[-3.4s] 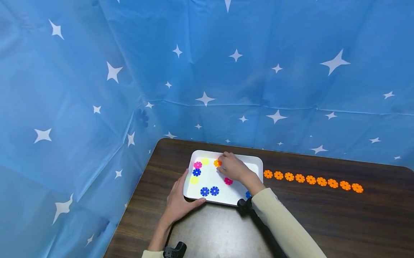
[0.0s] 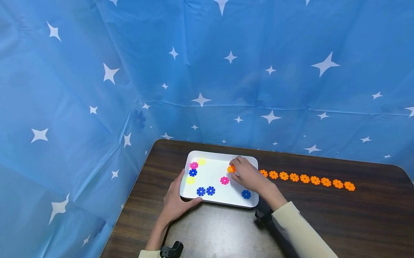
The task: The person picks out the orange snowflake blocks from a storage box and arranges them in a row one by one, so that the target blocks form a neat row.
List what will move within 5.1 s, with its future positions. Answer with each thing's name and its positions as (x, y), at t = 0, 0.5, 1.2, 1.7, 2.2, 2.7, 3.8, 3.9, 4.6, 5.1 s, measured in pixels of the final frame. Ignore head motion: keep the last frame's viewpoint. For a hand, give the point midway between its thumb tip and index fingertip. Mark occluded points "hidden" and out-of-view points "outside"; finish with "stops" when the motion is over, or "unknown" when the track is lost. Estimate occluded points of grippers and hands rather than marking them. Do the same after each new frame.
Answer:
orange snowflake block: (232, 169) (243, 169) (261, 171) (275, 173) (289, 176) (300, 179) (341, 185) (344, 185) (360, 187) (361, 188)
right hand: (224, 167) (234, 166) (251, 168) (263, 170) (275, 173) (287, 176) (326, 181) (329, 181) (347, 182) (349, 183)

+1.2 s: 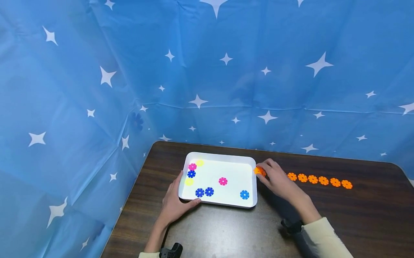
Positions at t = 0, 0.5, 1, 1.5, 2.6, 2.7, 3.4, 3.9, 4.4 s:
orange snowflake block: (259, 171) (273, 173) (287, 175) (298, 178) (338, 183) (341, 184) (357, 185) stops
right hand: (249, 168) (261, 170) (273, 173) (285, 176) (324, 179) (326, 179) (345, 180) stops

